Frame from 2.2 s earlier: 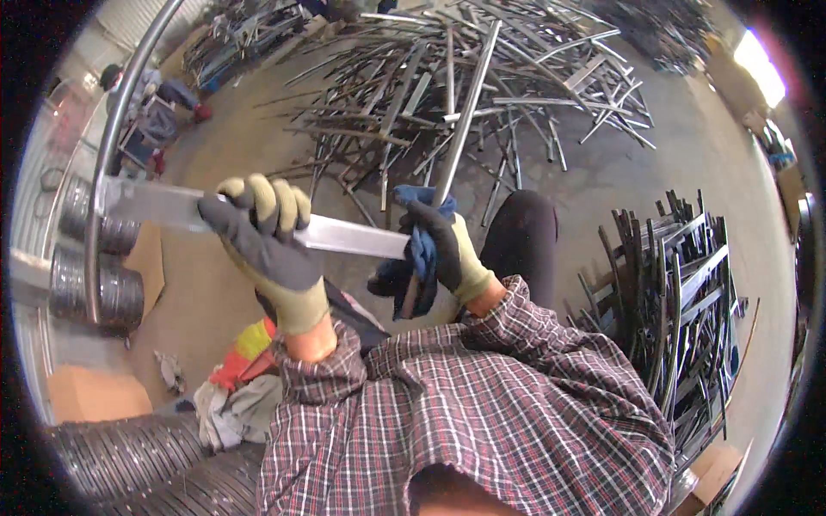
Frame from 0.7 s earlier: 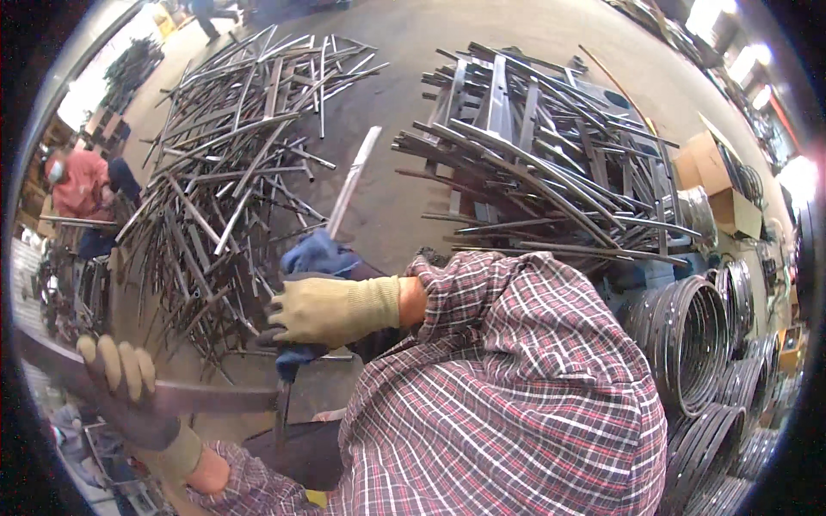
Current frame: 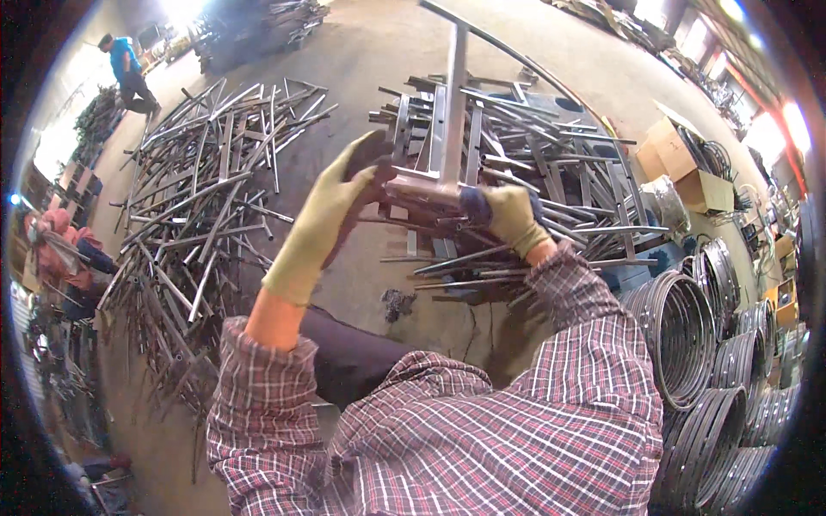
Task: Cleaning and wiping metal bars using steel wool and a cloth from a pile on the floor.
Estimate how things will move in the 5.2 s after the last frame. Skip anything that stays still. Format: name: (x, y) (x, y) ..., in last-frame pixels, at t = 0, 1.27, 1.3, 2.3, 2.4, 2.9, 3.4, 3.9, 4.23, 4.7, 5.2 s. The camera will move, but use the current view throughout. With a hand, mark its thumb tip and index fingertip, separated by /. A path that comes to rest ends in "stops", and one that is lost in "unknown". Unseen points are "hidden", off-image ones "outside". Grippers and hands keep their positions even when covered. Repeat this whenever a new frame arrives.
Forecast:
blue cloth: (478, 206) (245, 223) (240, 228) (181, 329) (174, 331) (207, 311) (228, 321) (156, 305) (144, 323) (174, 312) (155, 345)
H-shaped metal tube frame: hidden (144, 303) (144, 303) (144, 303) (144, 303) (144, 303) (155, 299) (116, 325) (106, 329) (117, 315) (110, 323)
left hand: (374, 166)/(378, 139) (185, 437)/(187, 422) (184, 437)/(186, 422) (177, 445)/(178, 434) (178, 447)/(177, 435) (180, 450)/(177, 440) (180, 449)/(180, 437) (182, 428)/(179, 422) (185, 429)/(179, 421) (179, 404)/(165, 401) (133, 359)/(147, 338)
right hand: (474, 209)/(476, 200) (235, 220)/(240, 218) (226, 229)/(232, 226) (180, 327)/(186, 320) (174, 327)/(180, 320) (191, 322)/(193, 318) (219, 322)/(225, 319) (143, 306)/(145, 302) (133, 320)/(137, 313) (176, 299)/(176, 296) (162, 338)/(164, 335)

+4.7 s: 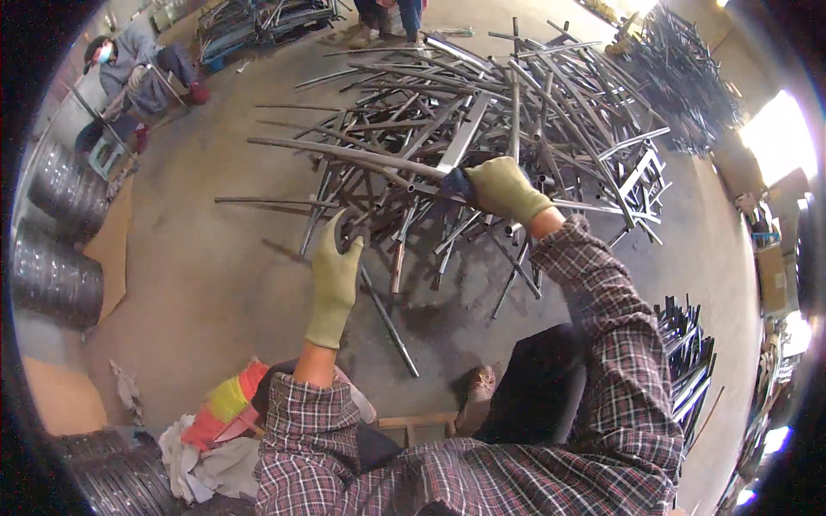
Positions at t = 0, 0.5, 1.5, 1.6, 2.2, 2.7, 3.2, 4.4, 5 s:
blue cloth: (457, 186) (401, 166) (398, 140) (430, 134) (396, 197) (382, 283) (556, 287) (512, 309) (509, 310)
H-shaped metal tube frame: (466, 130) (445, 116) (408, 103) (444, 98) (411, 149) (368, 268) (404, 486) (461, 321) (480, 281)
left hand: (356, 239)/(344, 213) (364, 135)/(396, 145) (348, 108)/(361, 120) (347, 94)/(361, 105) (345, 221)/(366, 217) (278, 299)/(293, 297) (189, 405)/(217, 413) (354, 282)/(351, 227) (340, 276)/(330, 251)
right hand: (476, 187)/(477, 184) (415, 175)/(418, 175) (418, 116)/(421, 99) (419, 104)/(420, 94) (393, 166)/(398, 161) (358, 252)/(358, 239) (584, 241)/(581, 224) (526, 269)/(519, 268) (537, 270)/(533, 270)

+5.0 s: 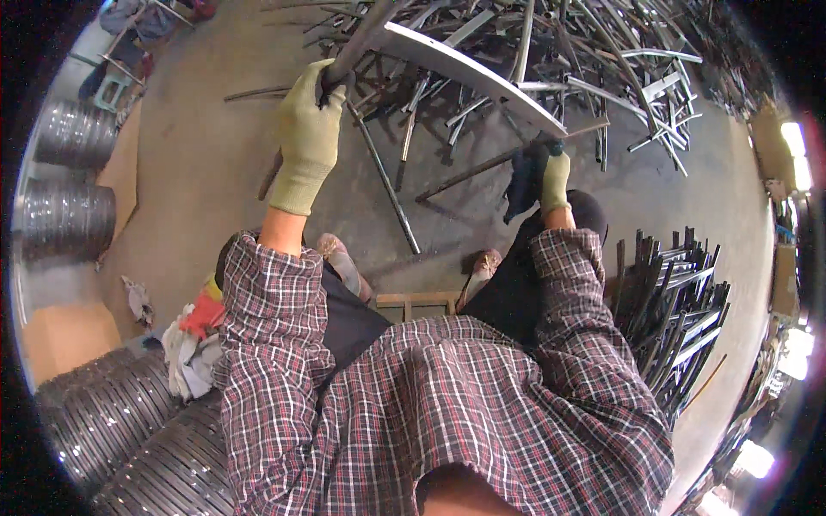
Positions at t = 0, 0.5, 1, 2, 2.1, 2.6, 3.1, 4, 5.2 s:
blue cloth: (524, 181) (527, 178) (529, 173) (616, 79) (627, 73) (629, 60) (628, 69) (621, 67) (620, 58)
H-shaped metal tube frame: (471, 72) (474, 68) (462, 76) (419, 17) (430, 12) (429, 1) (427, 7) (422, 8) (416, 16)
left hand: (352, 84)/(345, 61) (348, 77)/(337, 56) (330, 78)/(320, 61) (299, 91)/(296, 96) (310, 89)/(307, 94) (310, 87)/(306, 94) (304, 78)/(306, 82) (308, 88)/(306, 93) (308, 93)/(308, 101)
right hand: (553, 145)/(550, 146) (550, 140)/(548, 142) (550, 141)/(551, 136) (621, 39)/(613, 36) (623, 28)/(623, 35) (627, 21)/(622, 19) (633, 25)/(626, 18) (625, 21)/(621, 19) (625, 24)/(624, 13)

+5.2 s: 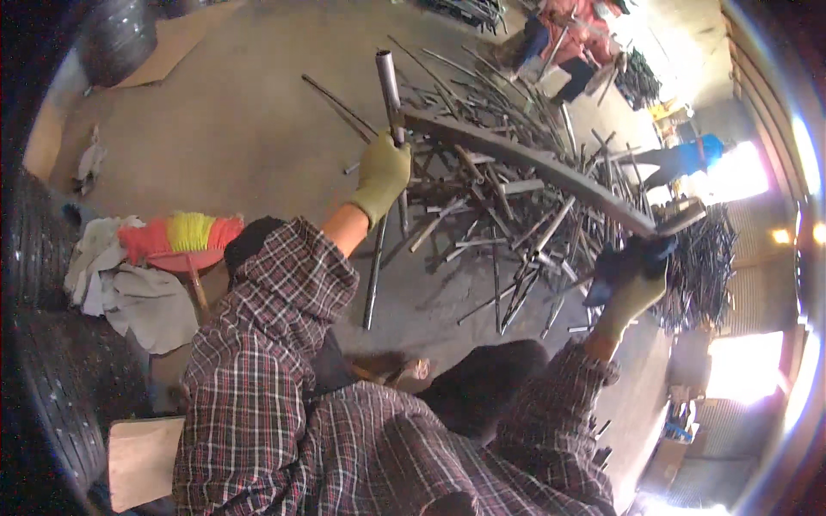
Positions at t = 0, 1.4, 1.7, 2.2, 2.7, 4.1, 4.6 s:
blue cloth: (626, 264) (506, 305) (598, 273) (659, 251) (660, 248) (531, 301) (563, 305)
H-shaped metal tube frame: (536, 161) (514, 202) (533, 143) (554, 125) (556, 134) (577, 208) (590, 211)
left hand: (407, 139)/(398, 142) (459, 137)/(467, 119) (397, 84)/(391, 92) (413, 105)/(407, 112) (416, 111)/(411, 123) (563, 114)/(572, 95) (553, 90)/(546, 72)
right hand: (644, 246)/(647, 239) (536, 285)/(531, 281) (614, 251)/(613, 250) (670, 224)/(668, 221) (683, 225)/(681, 226) (567, 292)/(567, 284) (577, 302)/(583, 300)

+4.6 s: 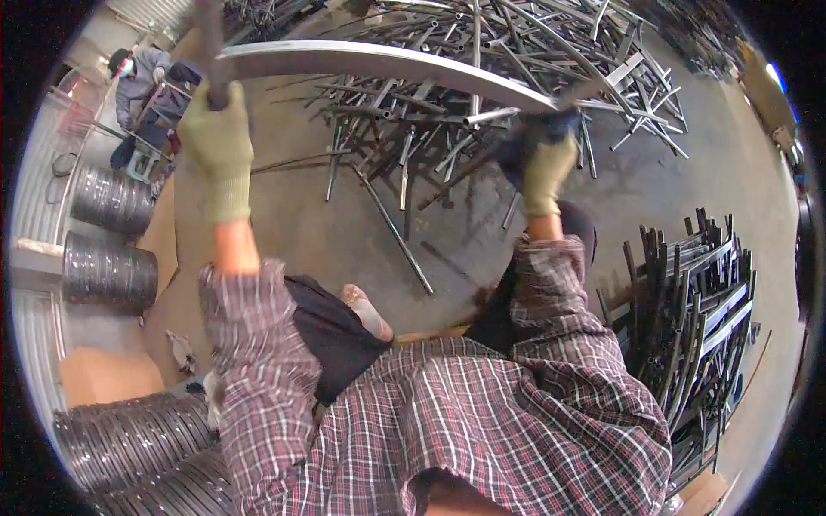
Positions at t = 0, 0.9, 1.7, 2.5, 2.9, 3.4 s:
blue cloth: (527, 144) (475, 182) (455, 203) (645, 268) (628, 193) (575, 53)
H-shaped metal tube frame: (394, 62) (386, 169) (321, 155) (377, 156) (395, 192) (410, 203)
left hand: (228, 80)/(218, 78) (272, 205)/(280, 197) (148, 145)/(152, 139) (252, 190)/(261, 191) (252, 203)/(266, 205) (249, 209)/(271, 216)
right hand: (537, 128)/(542, 119) (501, 145)/(504, 137) (458, 167)/(459, 160) (646, 246)/(645, 239) (649, 200)/(638, 183) (573, 56)/(564, 53)

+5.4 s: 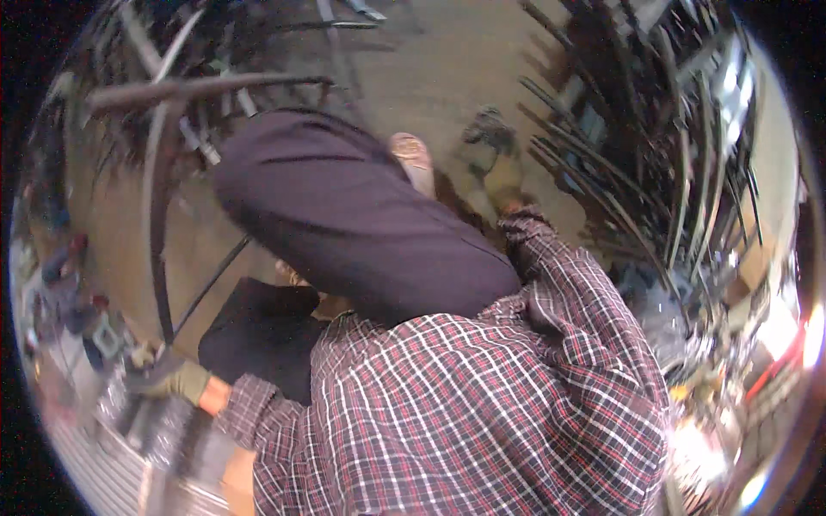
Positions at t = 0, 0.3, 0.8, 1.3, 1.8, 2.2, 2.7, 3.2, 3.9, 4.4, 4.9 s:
H-shaped metal tube frame: (155, 219) (190, 179) (161, 269) (150, 288) (147, 275) (149, 269) (146, 283) (143, 310) (145, 308) (142, 297) (142, 315)
steel wool wad: (488, 133) (486, 100) (157, 234) (195, 97) (200, 60) (182, 104) (210, 68) (192, 139) outside outside (234, 7)
left hand: (128, 367)/(125, 353) (130, 336)/(137, 316) (137, 339)/(126, 318) (119, 318)/(107, 314) (123, 311)/(112, 301) (128, 315)/(116, 305) (129, 320)/(115, 312) (132, 333)/(117, 330) (134, 321)/(117, 315) (126, 327)/(114, 319) (124, 330)/(111, 321)
right hand: (489, 170)/(501, 152) (460, 119)/(461, 97) (173, 242)/(130, 225) (186, 113)/(161, 105) (195, 78)/(167, 68) (185, 106)/(149, 101) (207, 62)/(175, 68) (194, 136)/(155, 140) outside outside (219, 21)/(201, 19)

